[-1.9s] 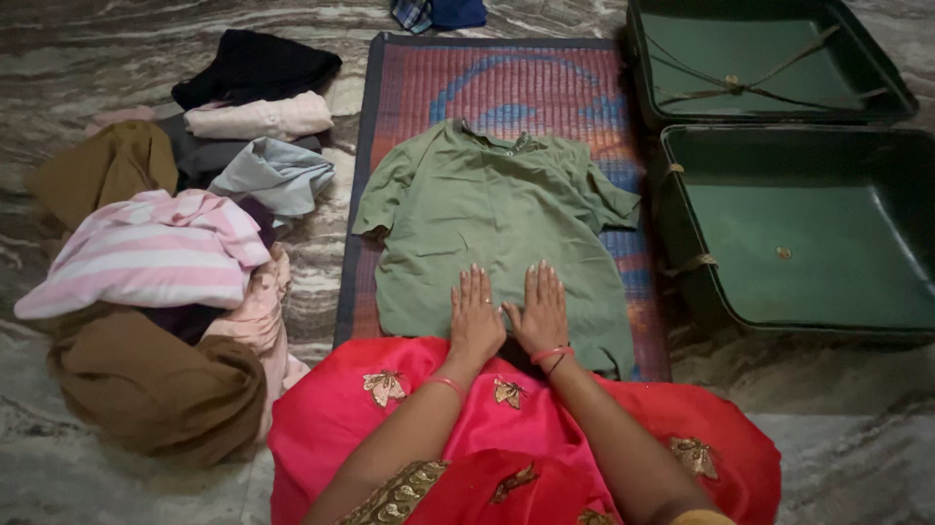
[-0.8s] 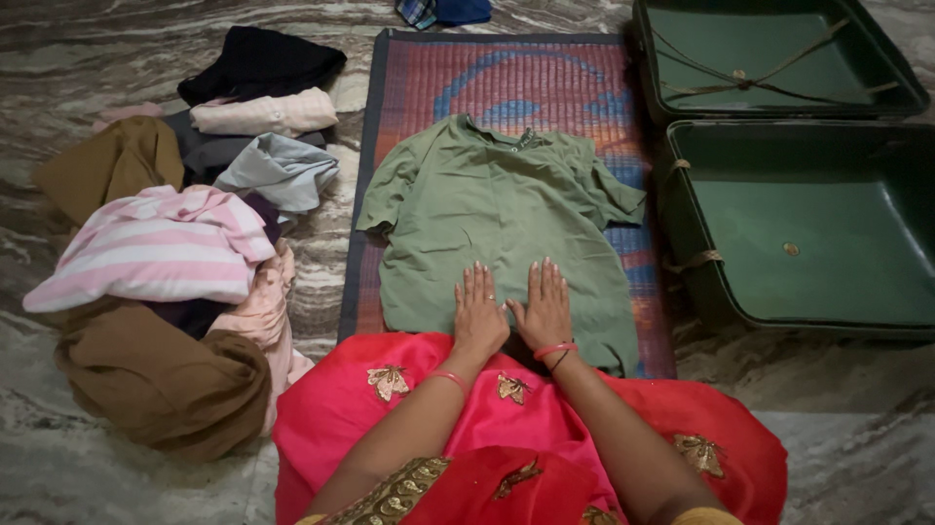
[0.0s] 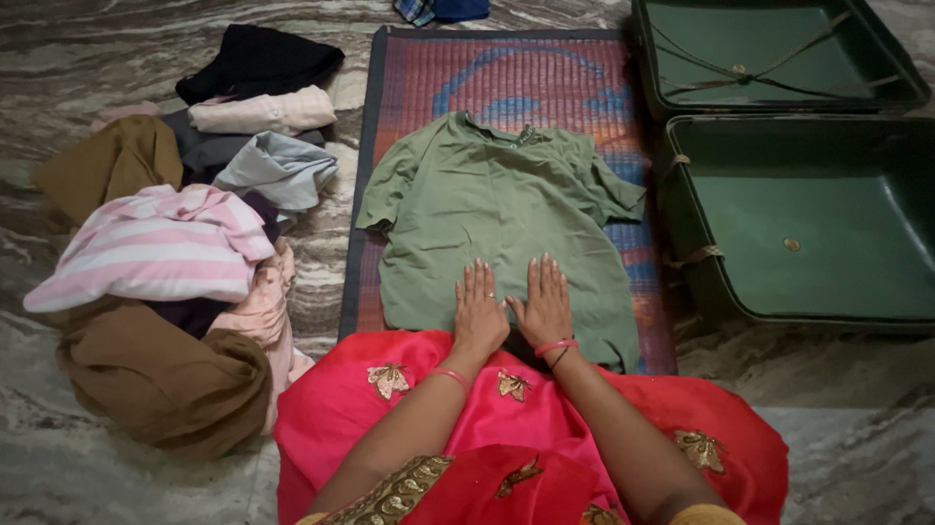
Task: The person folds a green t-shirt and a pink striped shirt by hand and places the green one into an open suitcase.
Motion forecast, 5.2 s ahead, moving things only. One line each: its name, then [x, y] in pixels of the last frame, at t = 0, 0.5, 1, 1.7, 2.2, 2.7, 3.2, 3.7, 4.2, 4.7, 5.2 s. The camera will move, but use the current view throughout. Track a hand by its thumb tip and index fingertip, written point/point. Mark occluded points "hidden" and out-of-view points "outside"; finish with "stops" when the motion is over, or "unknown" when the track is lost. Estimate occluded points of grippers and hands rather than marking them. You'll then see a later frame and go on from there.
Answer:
green t-shirt: [504, 226] [504, 226] [504, 226] [504, 226] [504, 226] [504, 231] [508, 249] [529, 262] [534, 258] [544, 275] [556, 252]
left hand: [504, 301]/[484, 265] [504, 302]/[485, 264] [504, 302]/[486, 264] [504, 301]/[487, 265] [500, 324]/[482, 287] [448, 289]/[439, 280] [438, 276]/[426, 269] [467, 313]/[456, 317] [469, 264]/[458, 254] [476, 285]/[472, 275] [508, 274]/[520, 253]
right hand: [509, 297]/[536, 260] [509, 296]/[535, 260] [510, 296]/[535, 259] [509, 296]/[535, 259] [507, 306]/[528, 264] [528, 340]/[521, 329] [520, 345]/[532, 335] [535, 312]/[544, 308] [529, 289]/[532, 279] [578, 267]/[573, 253] [528, 299]/[525, 269]

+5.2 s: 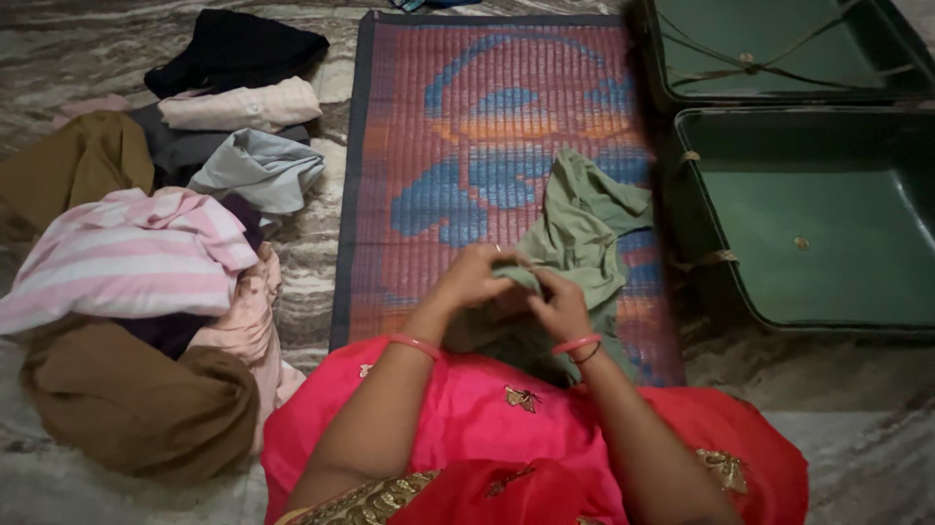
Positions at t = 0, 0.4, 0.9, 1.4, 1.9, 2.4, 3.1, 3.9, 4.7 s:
green t-shirt: [562, 257] [557, 262] [572, 240] [558, 253] [563, 256] [530, 254] [539, 238] [569, 252] [514, 280]
left hand: [511, 280]/[524, 257] [518, 290]/[520, 280] [525, 291]/[535, 271] [515, 280]/[519, 264] [465, 262]/[486, 242] [374, 222]/[379, 205] [524, 277]/[527, 256] [431, 252]/[445, 232] [502, 273]/[507, 272]
right hand: [531, 303]/[528, 272] [583, 270]/[573, 261] [537, 293]/[514, 267] [567, 270]/[563, 251] [656, 242]/[657, 232] [707, 243]/[701, 237] [530, 294]/[535, 261] [710, 238]/[711, 242] [551, 263]/[548, 254]

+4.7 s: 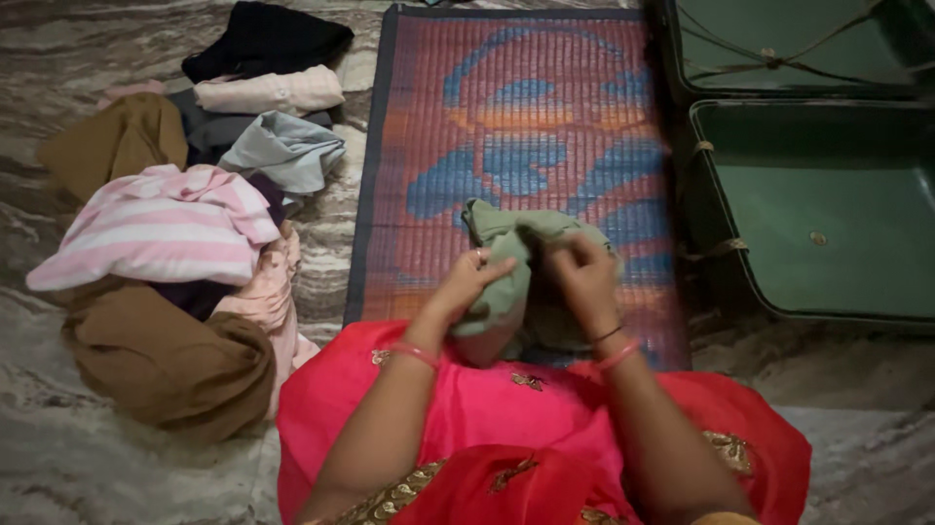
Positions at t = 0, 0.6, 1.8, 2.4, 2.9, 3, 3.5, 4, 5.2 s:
green t-shirt: [523, 270] [540, 262] [540, 242] [501, 238] [495, 239] [487, 231] [479, 246] [461, 246] [455, 248]
left hand: [512, 262]/[516, 262] [540, 296]/[545, 234] [518, 270]/[534, 235] [358, 177]/[346, 179] [356, 172]/[344, 170] [321, 172]/[308, 171] [318, 185]/[303, 183] [292, 191]/[284, 191] [289, 192]/[281, 191]
right hand: [560, 253]/[558, 244] [554, 255]/[558, 248] [538, 259]/[536, 244] [545, 274]/[538, 253] [484, 297]/[496, 291] [523, 272]/[534, 270] [521, 305]/[522, 294] [510, 280]/[516, 272] [494, 316]/[495, 310]

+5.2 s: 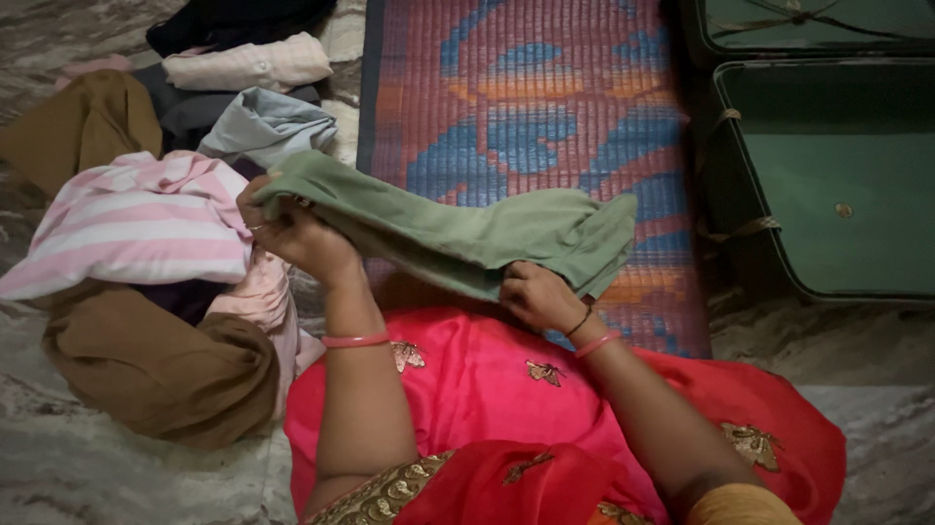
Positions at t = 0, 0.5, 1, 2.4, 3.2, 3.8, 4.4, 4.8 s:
green t-shirt: [465, 238] [459, 234] [463, 212] [499, 200] [495, 228] [500, 243] [454, 244] [446, 244]
left hand: [284, 186]/[275, 184] [270, 187]/[265, 189] [243, 202]/[234, 194] [511, 268]/[502, 225] [480, 235]/[483, 225] [357, 220]/[338, 228] [491, 237]/[481, 204] [506, 249]/[481, 195]
right hand: [506, 305]/[507, 299] [520, 281]/[516, 272] [657, 215]/[658, 196] [634, 200]/[661, 212] [658, 227]/[690, 221] [613, 213]/[652, 197] [589, 209]/[630, 198] [577, 168]/[608, 158]

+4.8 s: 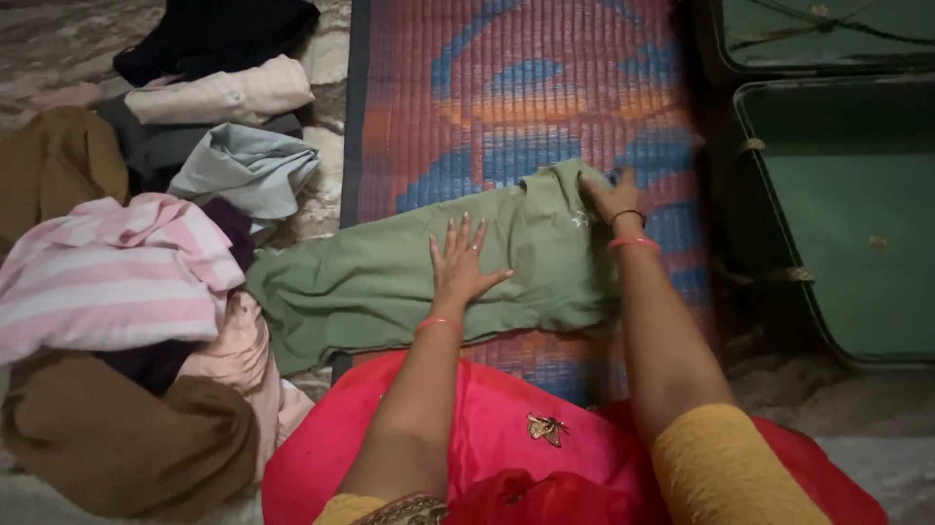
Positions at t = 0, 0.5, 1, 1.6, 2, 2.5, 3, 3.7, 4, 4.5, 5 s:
green t-shirt: [446, 268] [450, 272] [434, 278] [459, 261] [448, 260] [468, 258] [469, 260] [455, 258] [459, 260] [463, 258] [468, 257]
left hand: [510, 277]/[482, 218] [498, 250]/[467, 209] [472, 257]/[483, 217] [491, 247]/[484, 213] [491, 243]/[478, 208] [466, 232]/[431, 202] [584, 340]/[605, 300] [482, 213]/[488, 210] [506, 216]/[512, 209] [602, 368]/[617, 348] [602, 384]/[623, 360]
right hand: [586, 183]/[619, 170] [633, 182]/[652, 168] [552, 191]/[558, 185] [657, 176]/[655, 174] [609, 229]/[621, 225] [609, 290]/[619, 275] [637, 262]/[637, 247] [594, 285]/[600, 254] [580, 323]/[582, 302] [655, 228]/[656, 239] [648, 218]/[664, 217]

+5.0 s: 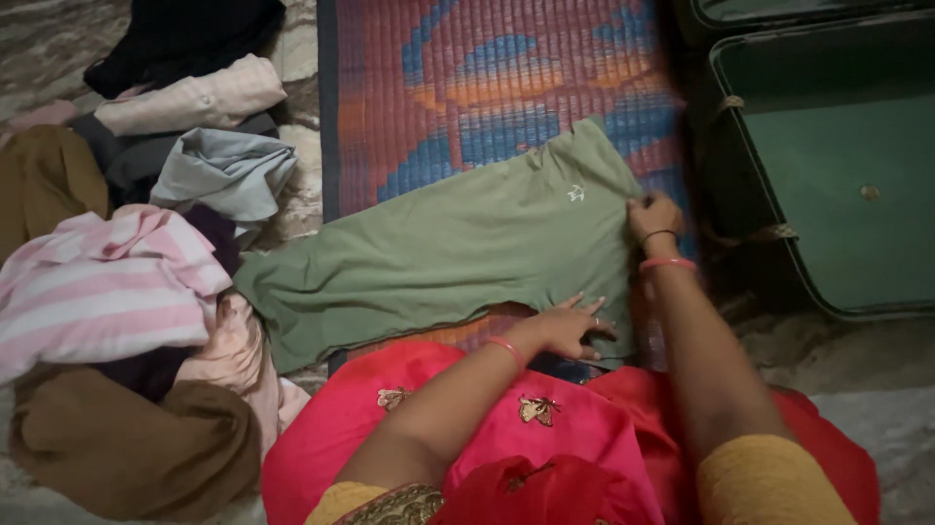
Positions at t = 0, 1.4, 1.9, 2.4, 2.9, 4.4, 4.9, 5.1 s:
left hand: [594, 362]/[614, 337] [384, 219]/[348, 197] [542, 287]/[577, 254] [547, 296]/[575, 282] [544, 243]/[540, 238] [576, 270]/[576, 236] [553, 247]/[552, 235] [527, 224]/[510, 209]
right hand: [631, 196]/[647, 193] [520, 215]/[550, 169] [593, 281]/[606, 272] [623, 316]/[618, 309] [614, 180]/[617, 176] [618, 198]/[634, 180] [623, 200]/[621, 192] [619, 200]/[616, 189]

